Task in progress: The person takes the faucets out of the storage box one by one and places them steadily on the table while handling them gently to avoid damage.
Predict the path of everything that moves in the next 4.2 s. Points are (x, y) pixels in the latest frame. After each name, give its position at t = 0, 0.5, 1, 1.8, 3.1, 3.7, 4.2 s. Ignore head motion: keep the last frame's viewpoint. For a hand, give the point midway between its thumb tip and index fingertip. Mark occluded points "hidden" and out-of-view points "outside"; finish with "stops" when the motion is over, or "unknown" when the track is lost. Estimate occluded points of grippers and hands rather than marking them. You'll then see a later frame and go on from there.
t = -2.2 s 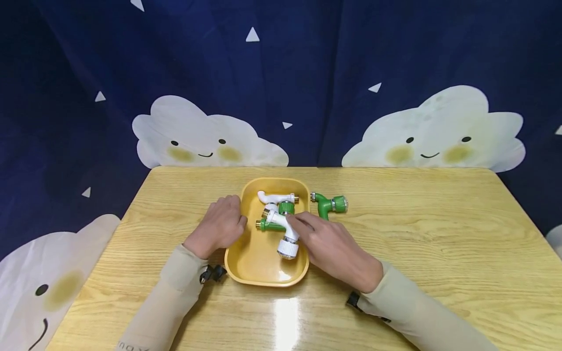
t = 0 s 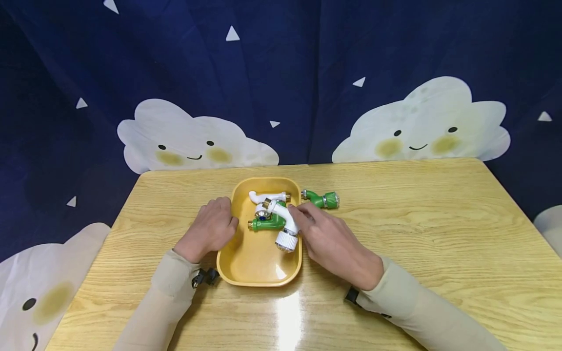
white faucet with large ribbed knob: (288, 222) (295, 214) (299, 212) (308, 208) (318, 202) (324, 200) (326, 199)
right hand: (296, 215) (302, 209) (309, 206) (318, 204) (328, 201) (333, 199) (336, 201)

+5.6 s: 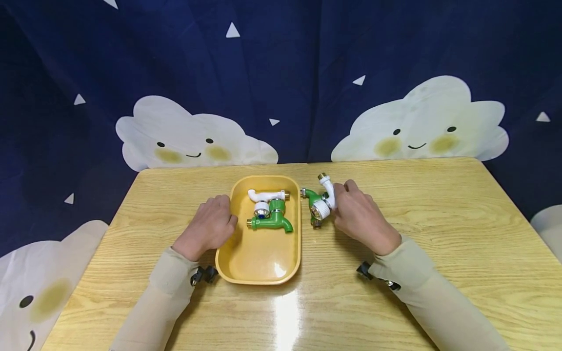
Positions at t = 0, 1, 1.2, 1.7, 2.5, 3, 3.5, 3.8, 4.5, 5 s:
white faucet with large ribbed knob: (329, 198) (332, 198) (332, 199) (334, 199) (337, 201) (337, 204) (337, 208) stops
right hand: (340, 203) (342, 204) (342, 205) (344, 206) (349, 208) (349, 213) (350, 219) (350, 220) stops

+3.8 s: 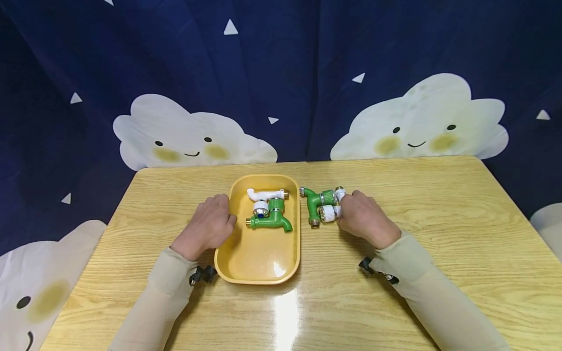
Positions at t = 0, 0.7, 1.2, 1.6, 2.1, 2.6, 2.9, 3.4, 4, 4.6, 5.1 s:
white faucet with large ribbed knob: (337, 208) (337, 210) (338, 211) (338, 211) (339, 211) (339, 210) (338, 209) (336, 210) (327, 213) stops
right hand: (350, 219) (345, 220) (346, 221) (346, 221) (349, 220) (347, 221) (344, 218) (335, 211) (329, 210) (326, 210) (324, 214)

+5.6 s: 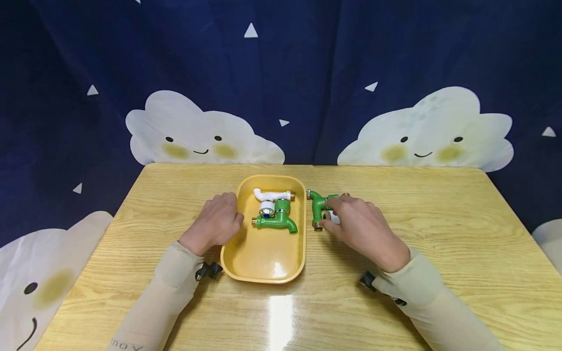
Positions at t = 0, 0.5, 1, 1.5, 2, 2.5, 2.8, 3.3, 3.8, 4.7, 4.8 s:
right hand: (326, 217) (319, 214) (304, 209) (292, 212) (281, 213) (271, 218) (262, 220) (267, 221) (271, 221) (280, 221) (280, 220)

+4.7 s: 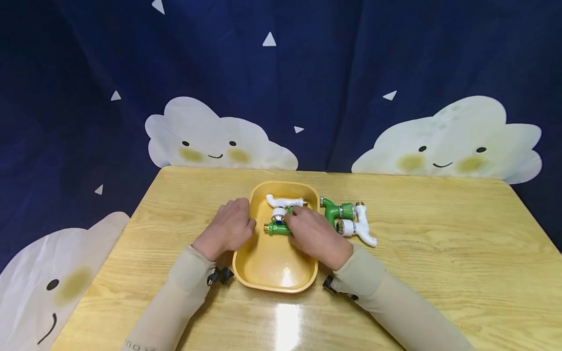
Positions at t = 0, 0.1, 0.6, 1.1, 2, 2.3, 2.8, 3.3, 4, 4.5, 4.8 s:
green faucet with plain green spout: (282, 227) (282, 227) (282, 230) (283, 231) (283, 231) (284, 232) (285, 231) (285, 231) (287, 237) stops

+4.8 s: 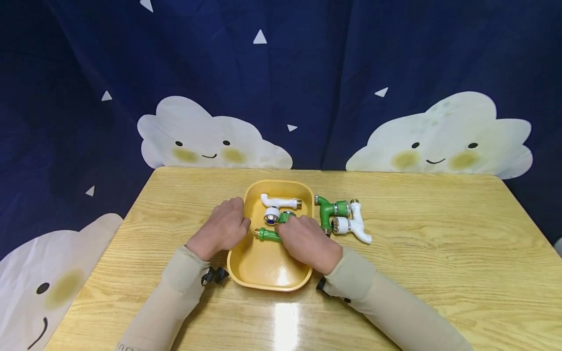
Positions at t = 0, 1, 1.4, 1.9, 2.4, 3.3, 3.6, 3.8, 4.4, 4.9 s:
green faucet with plain green spout: (275, 235) (273, 240) (273, 236) (274, 237) (277, 240) (283, 233) (284, 233) (287, 231) (291, 228) (296, 230)
right hand: (287, 234) (281, 244) (279, 240) (279, 240) (281, 243) (284, 237) (285, 237) (287, 235) (291, 230) (297, 232)

